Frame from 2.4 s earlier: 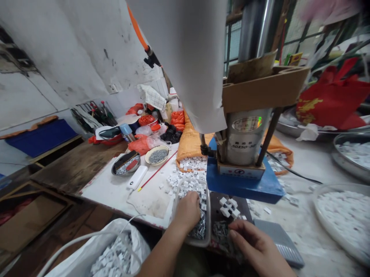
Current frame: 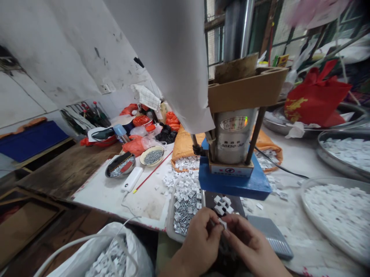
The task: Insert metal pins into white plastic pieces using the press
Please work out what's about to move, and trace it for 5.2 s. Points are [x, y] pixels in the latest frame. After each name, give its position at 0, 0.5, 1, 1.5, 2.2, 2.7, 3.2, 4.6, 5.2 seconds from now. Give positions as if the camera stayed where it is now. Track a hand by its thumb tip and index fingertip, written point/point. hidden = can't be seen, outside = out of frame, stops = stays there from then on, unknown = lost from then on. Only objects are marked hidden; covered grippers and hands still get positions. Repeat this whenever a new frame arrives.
white plastic cube core with square caps: [223, 205] [223, 205] [223, 205] [223, 205] [223, 205] [223, 205] [223, 205] [227, 208] [230, 210]
white square plastic piece: [223, 224] [224, 224] [226, 226] [228, 229] [229, 231] [227, 228] [228, 225] hidden hidden
left hand: [215, 229]/[219, 228] [218, 230]/[225, 222] [220, 235]/[228, 226] [222, 238]/[229, 228] [224, 242]/[231, 232] [222, 236]/[228, 228] [221, 226]/[231, 224] [218, 203]/[224, 205] [219, 207]/[224, 213]
right hand: [224, 229]/[220, 223] [224, 226]/[222, 224] [225, 224]/[223, 225] [226, 226]/[226, 230] [226, 228]/[228, 232] [226, 225]/[223, 226] [231, 223]/[228, 223] [222, 211]/[217, 202] [262, 253]/[258, 240]

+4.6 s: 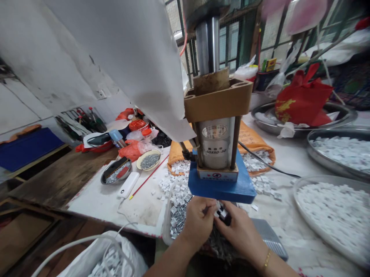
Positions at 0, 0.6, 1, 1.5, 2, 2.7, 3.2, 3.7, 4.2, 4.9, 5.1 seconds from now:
white plastic cube core with square caps: [221, 211] [223, 213] [219, 207] [219, 222] [222, 216] [214, 208] [218, 209] stops
small metal pin: hidden hidden hidden hidden hidden hidden hidden hidden [210, 227] [221, 229] [224, 230]
left hand: [213, 206]/[218, 208] [213, 210]/[218, 217] [214, 205]/[214, 204] [214, 212]/[216, 217] [213, 216]/[218, 210] [184, 202]/[188, 202] [188, 224]/[191, 227] [193, 217]/[196, 221] [207, 228]/[213, 228] [218, 228]/[223, 234] [219, 231]/[224, 234]
right hand: [217, 214]/[212, 205] [257, 255]/[253, 241] [225, 218]/[219, 199] [225, 235]/[220, 222] [223, 218]/[222, 214] [211, 212]/[211, 204] [225, 229]/[225, 231] [231, 232]/[226, 237] [233, 230]/[231, 234] [230, 230]/[226, 233] [231, 228]/[228, 225]

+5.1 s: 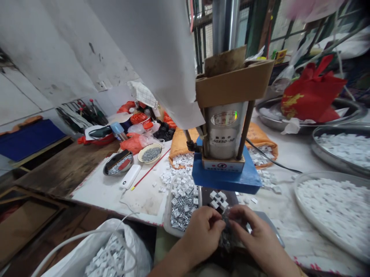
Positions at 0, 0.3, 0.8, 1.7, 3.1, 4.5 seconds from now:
left hand: [220, 221]/[224, 224] [219, 221]/[227, 224] [217, 223]/[223, 222] [226, 228]/[227, 226] [216, 223]/[220, 224] [220, 222]/[233, 219]
right hand: [231, 219]/[229, 216] [226, 221]/[227, 212] [227, 218]/[231, 213] [226, 220]/[227, 220] [243, 185]/[238, 184] [223, 216]/[221, 215]

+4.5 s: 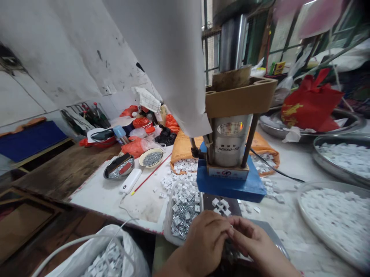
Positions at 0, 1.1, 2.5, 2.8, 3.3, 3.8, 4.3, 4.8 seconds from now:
white plastic cube core with square caps: [221, 207] [224, 210] [225, 205] [216, 202] [210, 228] hidden hidden hidden
left hand: [223, 231]/[236, 228] [216, 204]/[220, 204] [217, 195]/[217, 195] [212, 192]/[208, 190] [206, 222]/[200, 220] [116, 255]/[120, 255] [192, 225]/[195, 222] [191, 229]/[194, 231]
right hand: [226, 225]/[223, 224] [221, 214]/[219, 204] [234, 219]/[229, 200] [229, 219]/[226, 206] [214, 233]/[214, 231] [219, 240]/[217, 236] [264, 215]/[261, 218] [245, 204]/[243, 208]

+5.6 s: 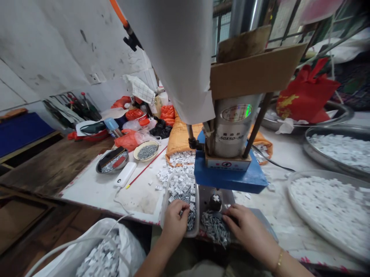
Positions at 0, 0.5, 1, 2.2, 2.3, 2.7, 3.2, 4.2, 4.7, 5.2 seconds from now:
small metal pin: hidden [215, 212] [221, 218] [222, 219] [223, 220] [221, 210] [219, 210] hidden hidden hidden
white square plastic piece: hidden hidden hidden hidden hidden hidden hidden [222, 214] [223, 212] [217, 195]
left hand: [185, 209]/[191, 212] [210, 214]/[216, 215] [216, 222]/[223, 223] [221, 223]/[224, 220] [221, 224]/[225, 222] [190, 190]/[193, 193] [186, 190]/[189, 193] [221, 221]/[218, 213] [215, 223]/[226, 212] [211, 195]/[216, 196]
right hand: [225, 214]/[222, 218] [226, 213]/[225, 219] [221, 216]/[222, 227] [223, 217]/[222, 226] [222, 218]/[223, 228] [221, 210]/[217, 211] [219, 210]/[217, 215] [223, 214]/[214, 209] [219, 215]/[214, 213] [222, 198]/[219, 195]

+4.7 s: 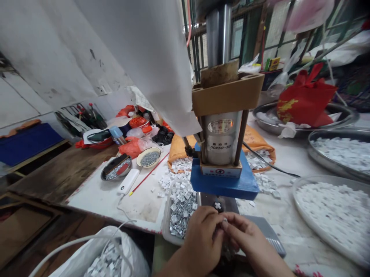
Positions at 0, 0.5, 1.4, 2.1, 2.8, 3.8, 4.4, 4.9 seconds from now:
white square plastic piece: [224, 220] [218, 202] [218, 202] [220, 205] [217, 202] hidden hidden hidden
left hand: [216, 231]/[227, 219] [211, 202]/[216, 203] [213, 202]/[218, 204] [213, 208]/[218, 211] [210, 198]/[219, 202] [189, 222]/[194, 225] [198, 216]/[204, 217] [220, 229]/[226, 230]
right hand: [219, 222]/[215, 220] [223, 205]/[220, 202] [216, 204]/[213, 203] [256, 249]/[252, 236] [217, 204]/[212, 198] [228, 217]/[226, 215] [231, 228]/[232, 230] [225, 222]/[227, 224]

